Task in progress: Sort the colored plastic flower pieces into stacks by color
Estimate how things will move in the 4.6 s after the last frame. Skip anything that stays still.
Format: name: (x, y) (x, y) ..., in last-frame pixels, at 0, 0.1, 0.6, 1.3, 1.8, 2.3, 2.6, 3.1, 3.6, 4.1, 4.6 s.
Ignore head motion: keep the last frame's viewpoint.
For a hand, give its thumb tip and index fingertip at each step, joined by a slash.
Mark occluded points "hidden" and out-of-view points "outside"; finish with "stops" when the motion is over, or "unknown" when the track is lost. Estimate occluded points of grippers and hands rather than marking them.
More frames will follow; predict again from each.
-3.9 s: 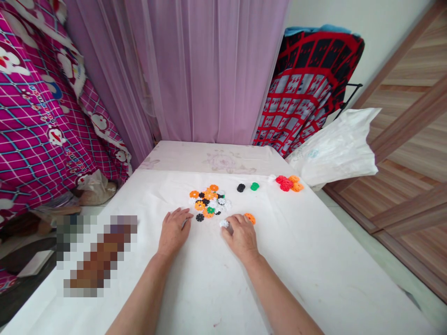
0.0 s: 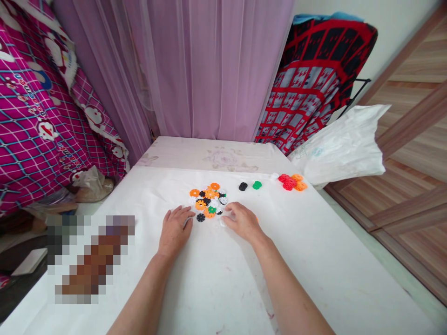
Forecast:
white plastic flower piece: hidden hidden (223, 199) (223, 199) (227, 200) (226, 220) (224, 221) hidden hidden hidden hidden
white plastic flower piece: hidden hidden hidden hidden hidden hidden (216, 203) (215, 202) (227, 215) (225, 221) (225, 221)
right hand: (225, 217)/(224, 212) (227, 211)/(227, 208) (228, 214)/(229, 208) (230, 207)/(226, 204) (229, 203)/(227, 199) (228, 223)/(224, 219) (228, 214)/(223, 213) (217, 205)/(215, 200) (231, 221)/(227, 213) (228, 209)/(225, 206) (223, 208)/(220, 200)

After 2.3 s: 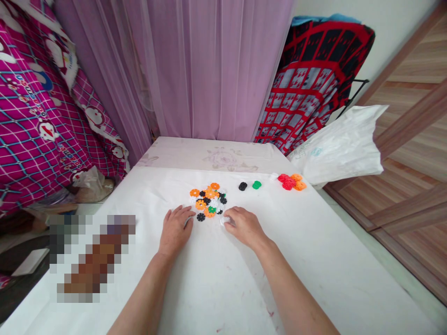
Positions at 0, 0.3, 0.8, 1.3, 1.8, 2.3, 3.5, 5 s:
white plastic flower piece: hidden (216, 203) (215, 202) (227, 215) (225, 221) (225, 221) (225, 221) hidden
white plastic flower piece: hidden hidden hidden hidden hidden (220, 203) (221, 206) (224, 219)
right hand: (228, 223)/(224, 219) (228, 213)/(223, 213) (217, 205)/(215, 200) (231, 221)/(227, 213) (228, 209)/(225, 206) (223, 208)/(220, 200) (225, 209)/(219, 204) (226, 224)/(220, 213)

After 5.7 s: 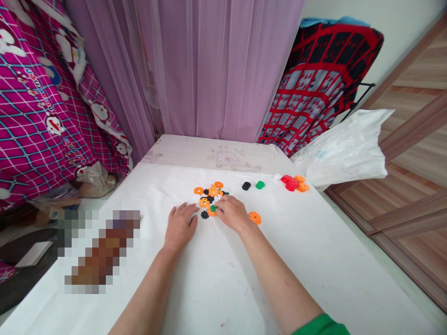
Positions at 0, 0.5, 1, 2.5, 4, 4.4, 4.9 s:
green plastic flower piece: (213, 208) (211, 209) (255, 187) (260, 184) stops
right hand: (218, 209)/(215, 210) (211, 213)/(212, 211) (255, 190)/(255, 189) (224, 205)/(222, 200) (233, 220)/(231, 218) (226, 208)/(225, 205) (224, 206)/(222, 201)

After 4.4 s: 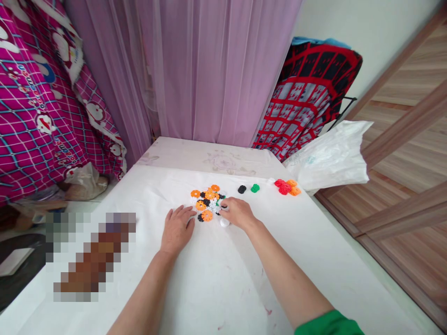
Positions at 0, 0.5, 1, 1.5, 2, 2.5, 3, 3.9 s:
white plastic flower piece: hidden (220, 205) (226, 219) stops
black plastic flower piece: (223, 203) (223, 203) (223, 203) (223, 203) (234, 197) (243, 186) (243, 186) hidden
black plastic flower piece: (220, 211) (220, 211) (220, 211) (220, 211) (220, 211) (220, 211) (220, 211) (244, 186)
right hand: (222, 211)/(221, 208) (221, 209)/(218, 204) (229, 222)/(225, 217) (228, 208)/(227, 202) (234, 200)/(235, 200) (245, 187)/(245, 187) (233, 198)/(231, 201) (247, 189)/(247, 188)

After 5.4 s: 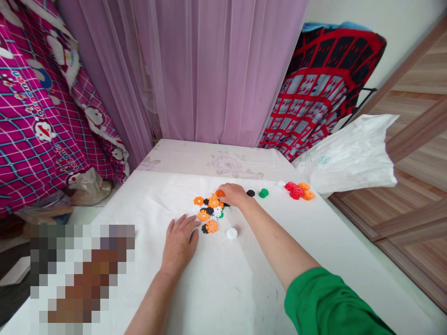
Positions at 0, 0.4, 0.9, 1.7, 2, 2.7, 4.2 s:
orange plastic flower piece: (220, 194) (219, 194) (222, 197) hidden hidden (237, 209) (261, 214)
right hand: (221, 198)/(219, 193) (219, 199)/(219, 193) (226, 196)/(223, 193) (220, 201)/(217, 194) (221, 201)/(217, 193) (238, 213)/(238, 206) (258, 221)/(259, 206)

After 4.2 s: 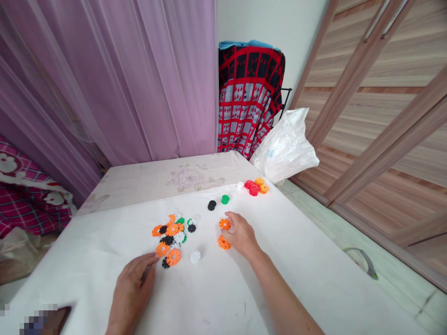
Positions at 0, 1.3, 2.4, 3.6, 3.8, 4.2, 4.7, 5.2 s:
orange plastic flower piece: (225, 224) (225, 241) hidden hidden hidden hidden hidden hidden
orange plastic flower piece: (172, 229) (172, 229) (197, 225) (226, 242) (227, 243) (227, 243) (227, 243) hidden
orange plastic flower piece: (174, 257) (174, 257) (174, 257) (174, 257) (174, 257) (172, 257) (232, 227) (227, 240)
left hand: (153, 266)/(158, 260) (152, 263)/(161, 257) (149, 249)/(157, 243) stops
right hand: (225, 232)/(223, 216) (224, 243)/(221, 234) (198, 229)/(196, 221) (223, 246)/(218, 233) (190, 255)/(189, 248) (173, 263)/(174, 253) (233, 233)/(230, 224) (233, 244)/(228, 237)

